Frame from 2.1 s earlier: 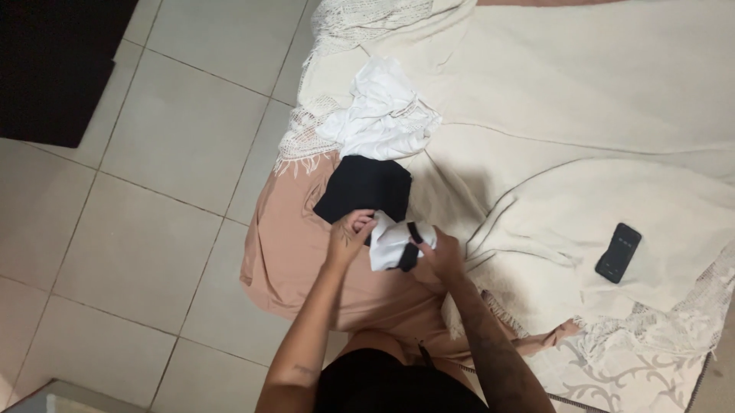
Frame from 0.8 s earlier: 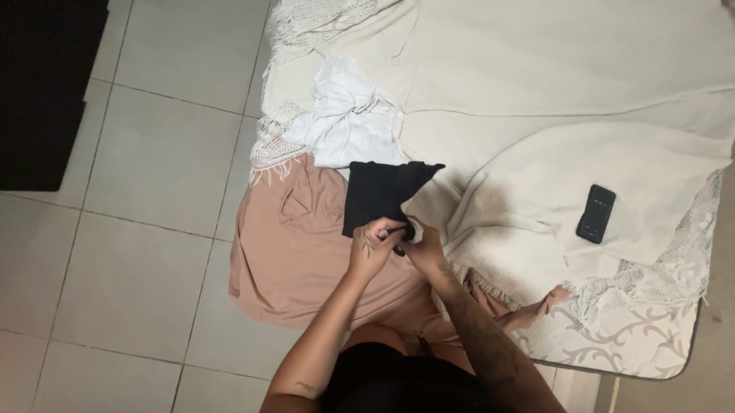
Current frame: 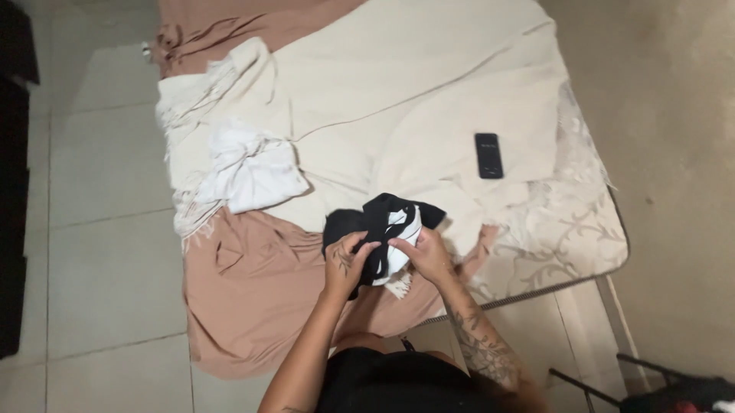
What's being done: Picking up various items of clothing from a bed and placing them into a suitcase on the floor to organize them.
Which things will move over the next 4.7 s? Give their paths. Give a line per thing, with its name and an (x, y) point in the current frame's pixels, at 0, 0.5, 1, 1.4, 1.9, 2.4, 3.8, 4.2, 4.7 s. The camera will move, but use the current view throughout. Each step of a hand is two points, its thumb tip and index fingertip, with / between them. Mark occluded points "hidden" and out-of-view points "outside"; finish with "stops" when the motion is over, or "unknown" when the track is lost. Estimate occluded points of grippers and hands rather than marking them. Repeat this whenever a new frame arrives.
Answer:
black garment: (365, 233) (481, 293) (599, 355) outside outside outside outside outside outside
white garment with black trim: (401, 239) (615, 352) outside outside outside outside outside outside outside
left hand: (376, 243)/(369, 235) (487, 291)/(478, 286) (612, 356)/(599, 351) outside/(665, 411) outside outside outside outside outside
right hand: (388, 241)/(396, 238) (507, 297)/(513, 308) (630, 379)/(626, 384) outside outside outside outside outside outside

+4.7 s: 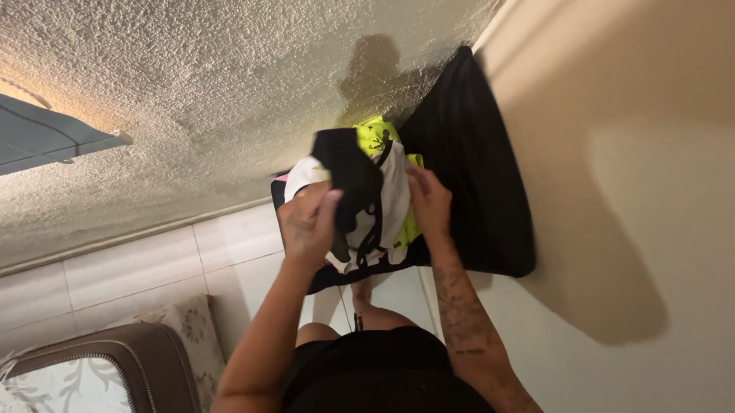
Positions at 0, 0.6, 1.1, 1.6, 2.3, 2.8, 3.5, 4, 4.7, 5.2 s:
black garment: (348, 181) (358, 201) (354, 205) (358, 211) (371, 202) (371, 202) hidden hidden hidden hidden
left hand: (335, 192)/(335, 193) (369, 213)/(373, 197) (368, 226)/(370, 201) (374, 226)/(374, 205) (277, 252)/(274, 230) outside/(110, 406) outside outside outside outside
right hand: (412, 177)/(410, 165) (403, 187)/(399, 169) (374, 203)/(377, 189) (381, 204)/(383, 195) (294, 219)/(291, 205) (147, 366)/(136, 358) outside outside outside outside

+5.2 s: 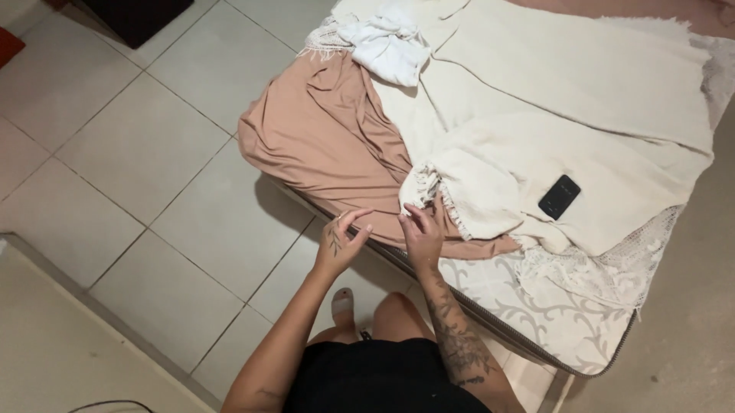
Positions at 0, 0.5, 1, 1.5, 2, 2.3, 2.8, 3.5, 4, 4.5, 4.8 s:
white garment with thin straps: (388, 48) (388, 48) (388, 48) (387, 40) (389, 31) (379, 77) (362, 78) (376, 182) (443, 261) outside outside
left hand: (370, 225)/(372, 209) (354, 170)/(355, 158) (372, 96)/(373, 89) (383, 65)/(385, 61) (380, 78)/(375, 75) (386, 126)/(374, 134) (361, 118)/(359, 111) (372, 159)/(382, 156) (425, 222)/(428, 189) outside outside
right hand: (401, 216)/(407, 205) (397, 159)/(403, 152) (411, 100)/(417, 95) (399, 90)/(412, 94) (384, 106)/(386, 102) (371, 133)/(369, 129) (381, 141)/(402, 104) (332, 189)/(381, 179) (441, 306)/(457, 289) outside outside

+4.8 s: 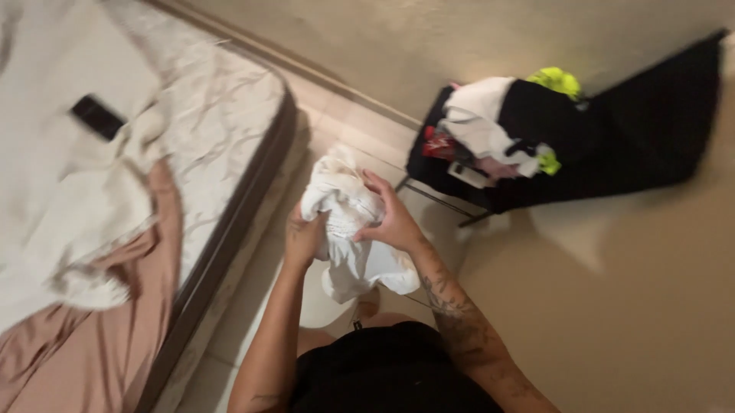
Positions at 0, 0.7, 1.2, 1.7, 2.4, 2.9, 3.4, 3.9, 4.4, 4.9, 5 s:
white garment with thin straps: (350, 218) (493, 169) (557, 72) (616, 27) (567, 95) (549, 112) (548, 105) stops
left hand: (332, 209)/(321, 195) (504, 158)/(486, 145) (528, 60)/(529, 49) (582, 36)/(581, 19) (569, 97)/(558, 90) (536, 98)/(531, 87) (494, 70)/(485, 61) (370, 133)/(354, 125) (290, 207)/(273, 198) (216, 175)/(195, 176) (205, 165)/(183, 166)
right hand: (350, 242)/(368, 171) (478, 192)/(505, 171) (552, 107)/(575, 83) (619, 59)/(626, 47) (562, 116)/(564, 100) (555, 104)/(557, 95) (488, 61)/(487, 49) (361, 134)/(350, 123) (288, 193)/(274, 187) (223, 161)/(210, 154) (212, 152)/(200, 146)

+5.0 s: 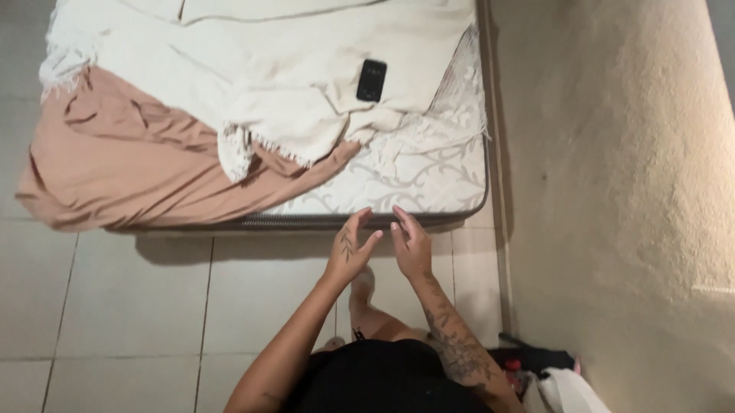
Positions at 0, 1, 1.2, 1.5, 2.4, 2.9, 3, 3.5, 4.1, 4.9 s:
black smartphone: (371, 80) (371, 80) (371, 80) (374, 77) (403, 79) (462, 132) (475, 164) (514, 292) outside outside
left hand: (381, 231)/(370, 208) (403, 108)/(385, 92) (391, 104)/(374, 87) (381, 101)/(364, 82) (408, 102)/(383, 74) (456, 154)/(445, 116) (470, 182)/(466, 143) (498, 312)/(521, 272) outside outside
right hand: (394, 223)/(394, 207) (433, 133)/(437, 125) (432, 120)/(436, 112) (422, 100)/(426, 96) (421, 105)/(430, 101) (460, 149)/(457, 153) (469, 185)/(466, 186) (493, 308)/(492, 304) outside outside

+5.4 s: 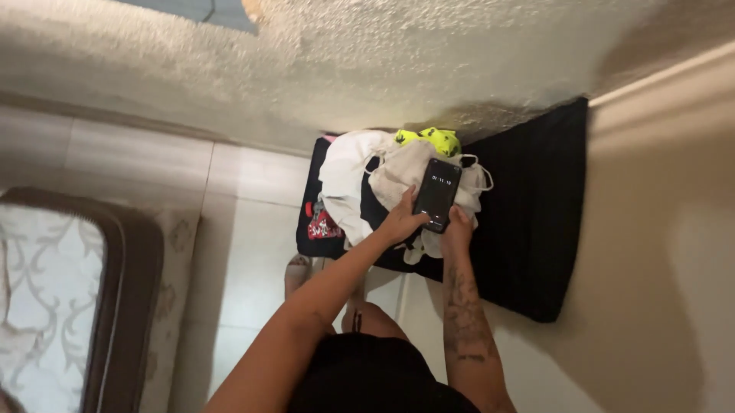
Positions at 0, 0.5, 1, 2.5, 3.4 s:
left hand: (432, 215)/(413, 185) (430, 217)/(407, 188) (431, 223)/(411, 192) outside/(10, 403) outside
right hand: (453, 204)/(450, 199) (446, 196)/(446, 192) (453, 202)/(465, 199) (62, 369)/(57, 345) outside

